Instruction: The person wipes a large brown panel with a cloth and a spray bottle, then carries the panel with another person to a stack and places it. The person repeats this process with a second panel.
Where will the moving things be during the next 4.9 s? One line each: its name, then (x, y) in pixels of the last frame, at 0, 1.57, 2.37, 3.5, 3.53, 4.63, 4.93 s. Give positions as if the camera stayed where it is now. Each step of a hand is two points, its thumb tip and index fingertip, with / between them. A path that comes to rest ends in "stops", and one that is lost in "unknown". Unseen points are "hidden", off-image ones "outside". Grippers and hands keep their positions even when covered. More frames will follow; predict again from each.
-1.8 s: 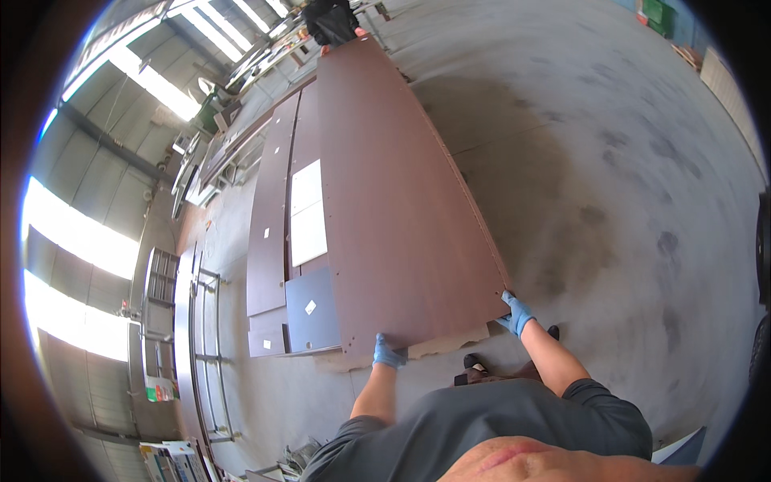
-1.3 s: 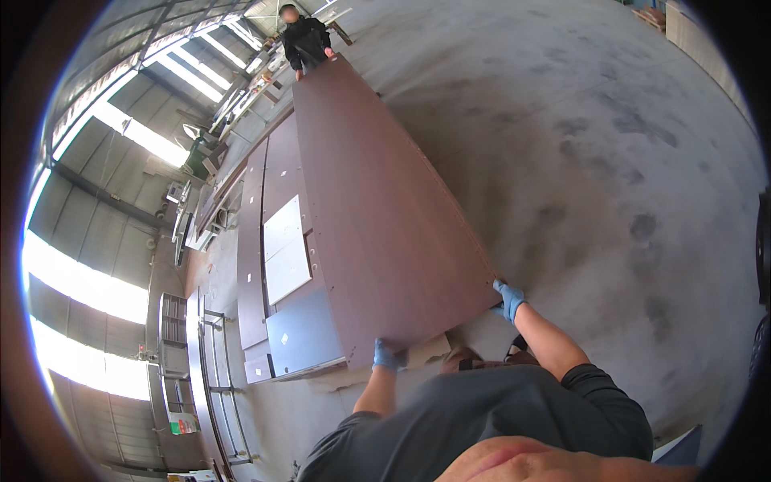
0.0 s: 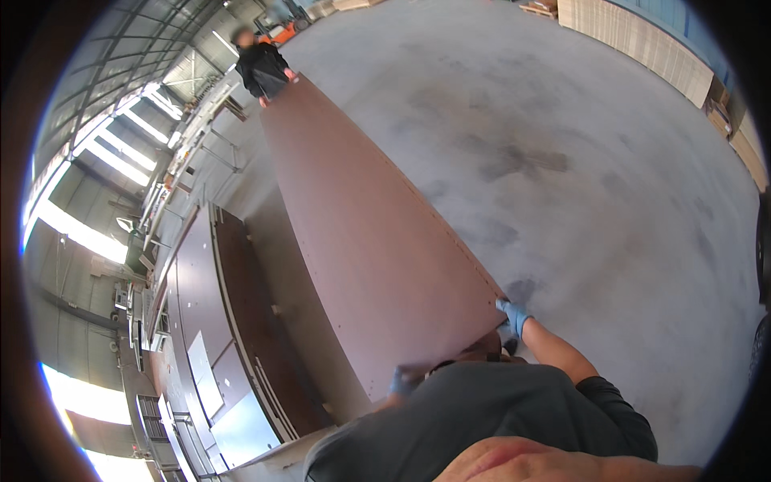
large brown panel with drilled holes: (359, 223) (600, 59) (652, 52) (694, 56) stops
left hand: (396, 360)/(415, 363) (634, 136)/(640, 146) (670, 105)/(674, 114) (714, 90)/(714, 97) (714, 90)/(715, 96) (722, 87)/(722, 90) (720, 89)/(720, 91)
right hand: (496, 299)/(495, 302) (668, 117)/(666, 123) (694, 93)/(693, 98) (720, 89)/(719, 92) (721, 89)/(720, 92) unknown

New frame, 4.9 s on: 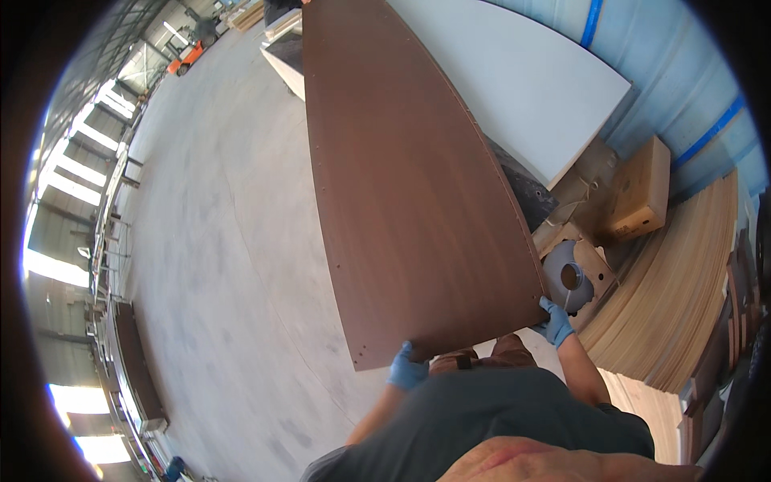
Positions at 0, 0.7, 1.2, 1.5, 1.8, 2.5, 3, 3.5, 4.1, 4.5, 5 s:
large brown panel with drilled holes: (402, 169) (414, 166) (446, 152) (470, 140) (471, 135) (480, 133) (474, 115) (481, 120) (493, 125) (497, 120) (512, 104)
left hand: (408, 341)/(419, 339) (402, 337)/(419, 336) (473, 314)/(479, 318) (530, 284)/(530, 287) (537, 277)/(544, 283) (557, 261)/(563, 271) (574, 240)/(573, 251) (563, 252)/(562, 269) (571, 250)/(582, 256) (578, 252)/(588, 256) (510, 196)/(489, 180)
right hand: (543, 297)/(538, 297) (556, 292)/(551, 294) (618, 249)/(610, 253) (645, 218)/(637, 223) (643, 217)/(635, 221) (648, 204)/(642, 210) (654, 183)/(646, 189) (651, 192)/(644, 198) (650, 194)/(644, 198) (607, 220)/(591, 225) (630, 192)/(622, 197)

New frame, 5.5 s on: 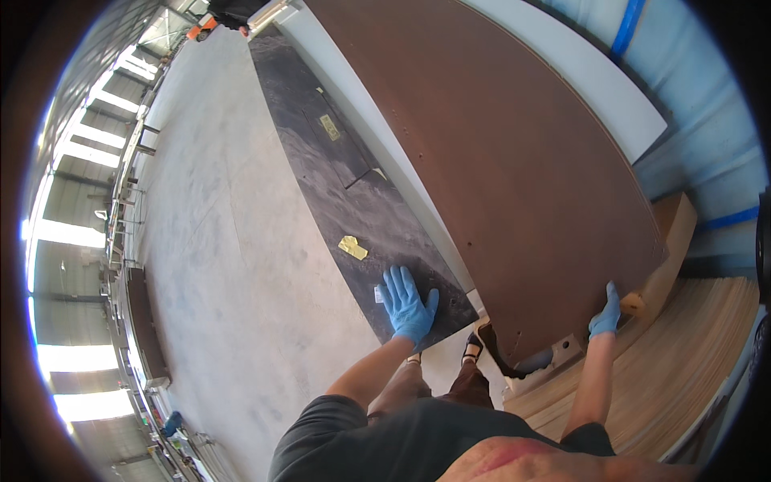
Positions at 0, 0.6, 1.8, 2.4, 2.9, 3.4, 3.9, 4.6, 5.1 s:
large brown panel with drilled holes: (506, 135) (517, 135) (531, 107) (492, 58) (492, 58) (492, 58) (492, 58) hidden hidden
left hand: (433, 292)/(402, 269) (430, 294)/(401, 268) (435, 290)/(402, 267) (419, 288)/(396, 268) (301, 406)/(295, 406) (243, 367)/(246, 365) (259, 410)/(267, 412) (201, 387)/(208, 389) (200, 399)/(205, 399)
right hand: (612, 283)/(607, 281) (619, 248)/(615, 252) (617, 235)/(611, 241) (446, 304)/(451, 278) (397, 329)/(407, 312) (209, 195)/(211, 168) (221, 282)/(226, 277) (189, 325)/(193, 323) (167, 354)/(170, 351)

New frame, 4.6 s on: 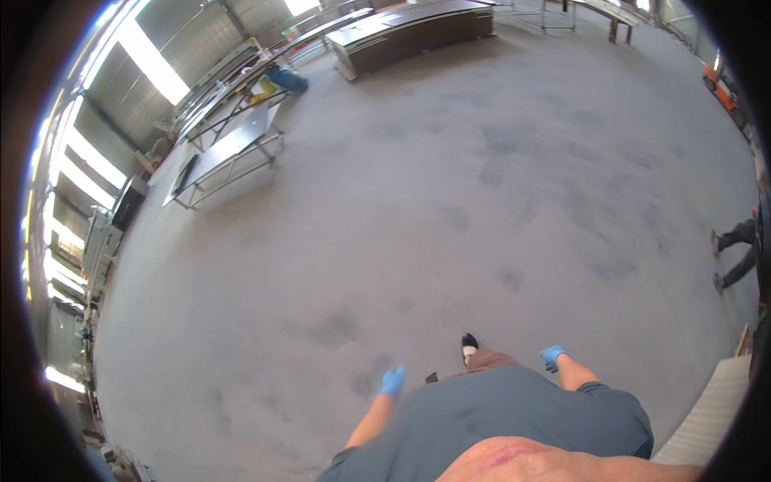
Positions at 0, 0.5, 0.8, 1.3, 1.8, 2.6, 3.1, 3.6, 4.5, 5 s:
left hand: (404, 367)/(399, 370) (361, 306)/(364, 318) (336, 170)/(337, 177) (330, 170)/(331, 181) (300, 103)/(300, 108) (292, 100)/(292, 102) (289, 65)/(291, 67) (290, 74)/(290, 75) (296, 55)/(297, 56) (297, 44)/(297, 47)
right hand: (541, 352)/(543, 359) (443, 192)/(448, 196) (448, 176)/(455, 182) (372, 97)/(378, 101) (361, 88)/(366, 92) (323, 60)/(326, 62) (340, 67)/(341, 70) (313, 42)/(316, 43) (318, 36)/(321, 37) (320, 37)/(322, 38)

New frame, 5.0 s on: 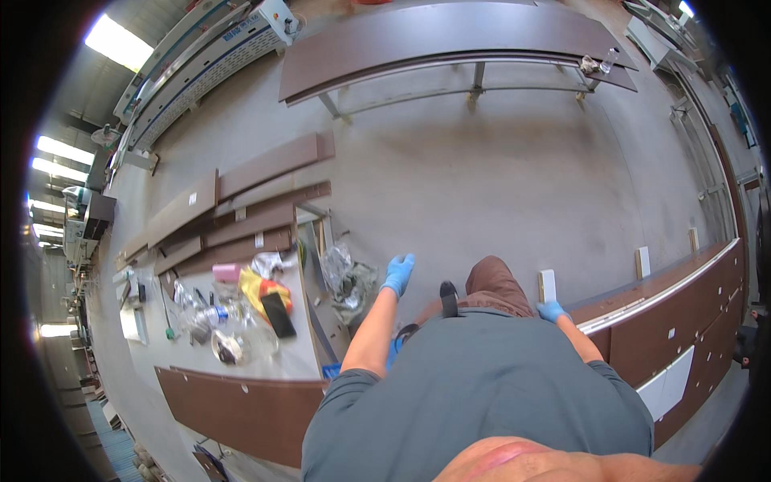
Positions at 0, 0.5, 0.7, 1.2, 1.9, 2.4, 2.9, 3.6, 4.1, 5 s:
large plain brown panel: (452, 31) (452, 31) (452, 31) (452, 31) (452, 31) (452, 31) (452, 31) (360, 55) (368, 55) (377, 34)
left hand: (412, 257)/(409, 260) (397, 126)/(398, 133) (374, 119)/(378, 127) (340, 124)/(345, 131) (281, 104)/(288, 108) (257, 86)/(253, 87) (285, 60)/(285, 70) (293, 51)/(297, 58) (293, 51)/(298, 56) (293, 45)/(298, 50)
right hand: (536, 306)/(539, 313) (498, 149)/(506, 155) (451, 81)/(457, 85) (426, 67)/(434, 72) (330, 43)/(336, 48) (312, 97)/(317, 107) (287, 101)/(287, 107) (287, 114)/(287, 118) (289, 114)/(292, 114) (287, 105)/(292, 104)

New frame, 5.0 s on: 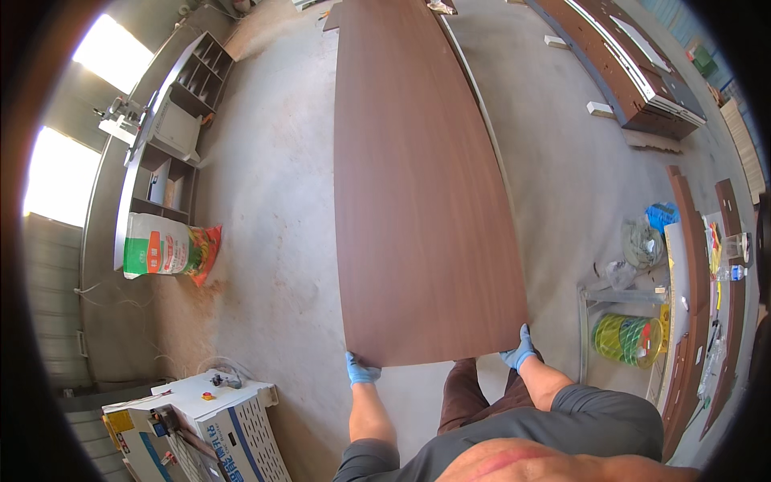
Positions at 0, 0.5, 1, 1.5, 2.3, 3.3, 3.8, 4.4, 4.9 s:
large plain brown panel: (416, 163) (415, 153) (428, 140) (491, 121) (526, 74) (546, 40) (565, 28) (590, 31) (613, 42)
left hand: (347, 348)/(359, 339) (351, 352)/(361, 343) (344, 372)/(351, 365) (414, 356)/(420, 343) (475, 184)/(479, 184) (516, 66)/(520, 72) (562, 45)/(561, 50) (601, 53)/(601, 55) (631, 68)/(629, 72)
right hand: (525, 323)/(508, 324) (529, 323)/(512, 324) (572, 332)/(551, 330) (632, 300)/(616, 295) (648, 203)/(637, 200) (650, 100)/(643, 102) (659, 80)/(653, 81) (672, 89)/(666, 90) (687, 93)/(683, 92)

